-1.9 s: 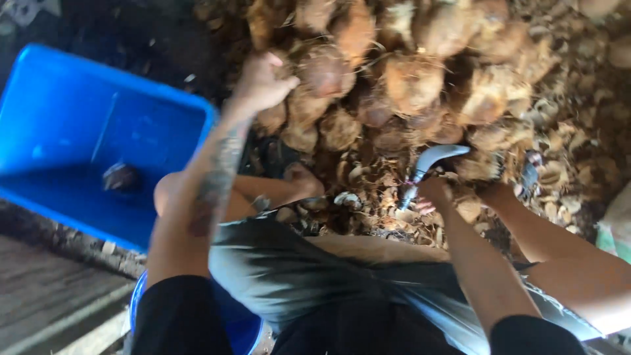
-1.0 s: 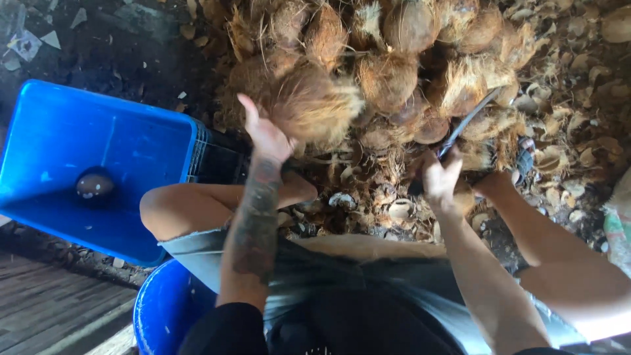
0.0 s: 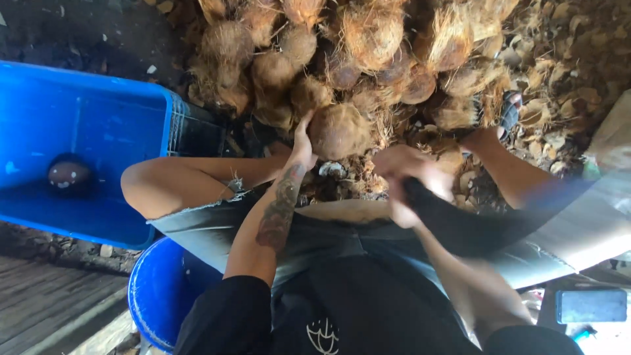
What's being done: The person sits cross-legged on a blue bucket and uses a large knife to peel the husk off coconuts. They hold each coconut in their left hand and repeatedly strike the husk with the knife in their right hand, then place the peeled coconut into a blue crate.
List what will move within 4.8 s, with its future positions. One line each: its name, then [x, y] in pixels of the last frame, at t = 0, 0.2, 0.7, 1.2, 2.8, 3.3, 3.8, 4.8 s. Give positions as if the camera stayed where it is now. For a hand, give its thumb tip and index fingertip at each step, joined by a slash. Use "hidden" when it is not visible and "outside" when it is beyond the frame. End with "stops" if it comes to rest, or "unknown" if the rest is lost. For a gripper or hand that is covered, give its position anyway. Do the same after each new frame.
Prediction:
brown coconut: [338, 131] [329, 132] [316, 128] [312, 123] [344, 148] [345, 132] [347, 135] [347, 144]
large curved knife: [483, 227] [367, 164] [359, 160] [356, 156] hidden [372, 141] stops
left hand: [312, 111]/[322, 114] [310, 105]/[315, 109] [289, 107]/[299, 109] [281, 114]/[294, 114] [328, 124]/[333, 120] [303, 144]/[328, 109] [313, 152]/[316, 127] [318, 148]/[340, 126]
right hand: [385, 180]/[387, 180] [359, 184]/[358, 195] [355, 184]/[355, 196] [357, 180]/[354, 185] [405, 72]/[390, 106] [477, 95]/[451, 82] [430, 80]/[403, 120] [620, 61]/[587, 47]

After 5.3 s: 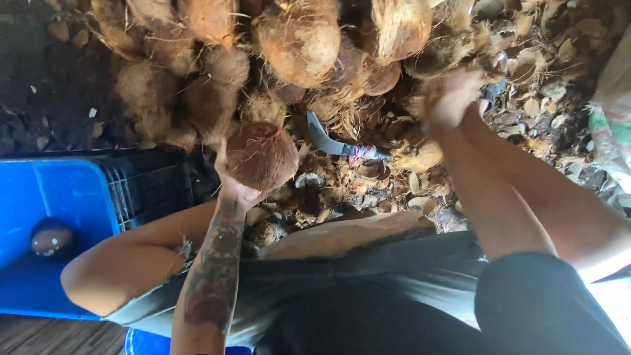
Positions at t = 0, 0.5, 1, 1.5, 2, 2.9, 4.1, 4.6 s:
large curved knife: [333, 145] [329, 142] [300, 296] [286, 266] [291, 272] [311, 234] [307, 225] [317, 235]
left hand: [221, 137]/[260, 137] [202, 153]/[233, 130] [231, 142]/[260, 130] [239, 142]/[253, 137] [242, 140]/[257, 133] [227, 140]/[257, 129] [215, 147]/[252, 131] [237, 146]/[260, 140]
right hand: [441, 93]/[462, 68] [363, 160]/[363, 135] [343, 234]/[346, 237] [324, 249]/[321, 247] [323, 254]/[320, 256] [329, 223]/[333, 233] [338, 218]/[336, 218] [335, 225]/[337, 233]

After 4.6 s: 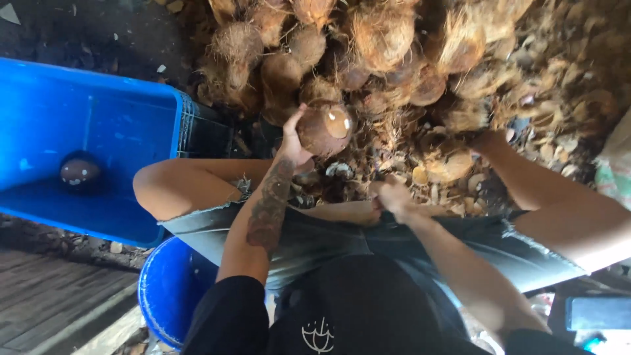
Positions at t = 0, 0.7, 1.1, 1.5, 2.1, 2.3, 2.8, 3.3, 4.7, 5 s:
brown coconut: [324, 129] [320, 126] [323, 123] [317, 118] [324, 121] [324, 135] [326, 135] [328, 129] [320, 137] [325, 128]
large curved knife: [376, 170] [362, 160] [489, 152] [387, 158] [384, 152] [529, 218] [475, 156] [402, 153] [528, 268] [361, 155]
left hand: [304, 104]/[320, 109] [301, 100]/[320, 102] [298, 102]/[320, 99] [283, 95]/[308, 84] [300, 100]/[321, 99] [312, 113]/[319, 114] [312, 109]/[317, 112] [312, 106]/[319, 113] [303, 114]/[318, 117] [304, 107]/[320, 107]
right hand: [369, 196]/[369, 204] [365, 197]/[365, 208] [399, 224]/[402, 216] [375, 190]/[375, 203] [377, 188]/[378, 206] [378, 190]/[382, 168] [390, 187]/[385, 198] [385, 186]/[383, 193] [387, 203]/[394, 207] [367, 203]/[367, 202]

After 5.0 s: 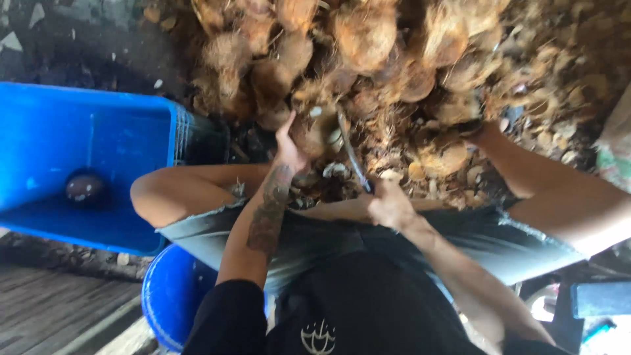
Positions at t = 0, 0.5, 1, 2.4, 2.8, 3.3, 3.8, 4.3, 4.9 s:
brown coconut: [315, 132] [317, 124] [320, 135] [317, 141] [330, 160] [308, 127] [310, 121] [314, 130] [312, 138]
large curved knife: [352, 156] [386, 160] [367, 163] [356, 165] [464, 138] [380, 151] [367, 168] [371, 174] [369, 161]
left hand: [292, 114]/[310, 112] [297, 105]/[309, 101] [301, 116]/[314, 118] [302, 120]/[311, 125] [325, 135]/[328, 136] [277, 108]/[298, 102] [286, 101]/[300, 96] [295, 106]/[301, 106] [293, 115]/[306, 114]
right hand: [361, 202]/[362, 202] [357, 222]/[371, 231] [365, 199]/[364, 202] [364, 202]/[362, 201] [385, 199]/[391, 200] [375, 182]/[373, 194] [362, 194]/[364, 201] [359, 200]/[366, 212] [366, 192]/[367, 202]

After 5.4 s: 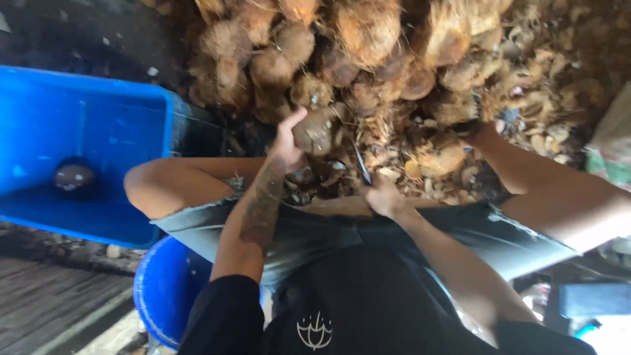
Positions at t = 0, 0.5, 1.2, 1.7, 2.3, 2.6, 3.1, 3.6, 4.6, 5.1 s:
brown coconut: [317, 132] [306, 108] [317, 117] [318, 123] [325, 133] [321, 123] [322, 128] [318, 119] [322, 125] [326, 124]
large curved knife: [360, 161] [352, 159] [355, 155] [385, 171] [377, 173] [402, 134] [513, 217] [459, 142] [371, 158] [362, 155]
left hand: [301, 106]/[309, 106] [284, 85]/[293, 77] [312, 99]/[314, 94] [300, 100]/[315, 103] [319, 113]/[325, 108] [297, 94]/[319, 94] [312, 101]/[309, 113] [304, 95]/[309, 104] [299, 101]/[317, 99] [314, 107]/[319, 100]
right hand: [357, 189]/[362, 193] [351, 212]/[354, 218] [353, 192]/[355, 199] [372, 185]/[373, 193] [369, 187]/[369, 184] [383, 170]/[381, 171] [380, 186]/[387, 187] [377, 172]/[378, 175] [366, 181]/[370, 193] [360, 189]/[369, 194]

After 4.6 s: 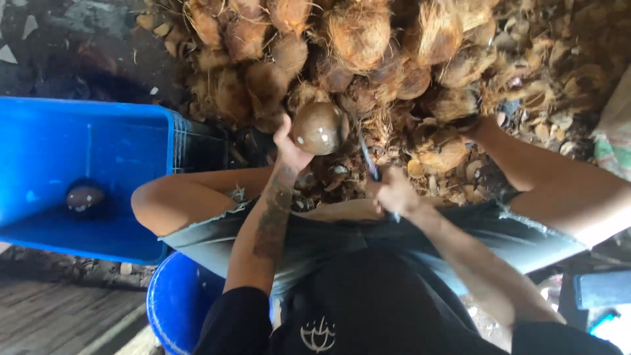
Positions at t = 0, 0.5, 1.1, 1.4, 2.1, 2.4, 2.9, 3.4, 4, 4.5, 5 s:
brown coconut: [319, 128] [323, 127] [315, 130] [317, 120] [312, 125] [317, 130] [320, 116] [314, 134] [294, 101] [117, 123] [163, 186]
large curved knife: [369, 160] [360, 156] [353, 154] [366, 150] [347, 154] [350, 166] [369, 122] [395, 124] [404, 123] stops
left hand: [295, 107]/[314, 104] [310, 111]/[316, 104] [305, 110]/[310, 120] [290, 109]/[308, 103] [292, 106]/[304, 104] [305, 96]/[306, 106] [289, 91]/[321, 90] [293, 111]/[305, 119] [270, 81]/[275, 85] [104, 122]/[109, 118] [178, 186]/[145, 176]
right hand: [365, 182]/[370, 194] [360, 191]/[369, 195] [365, 191]/[368, 182] [358, 198]/[363, 193] [351, 194]/[351, 185] [361, 197]/[354, 162] [364, 162]/[374, 148] [383, 154]/[396, 141] [282, 88]/[291, 96] [114, 110]/[118, 107] [173, 131]/[192, 126]

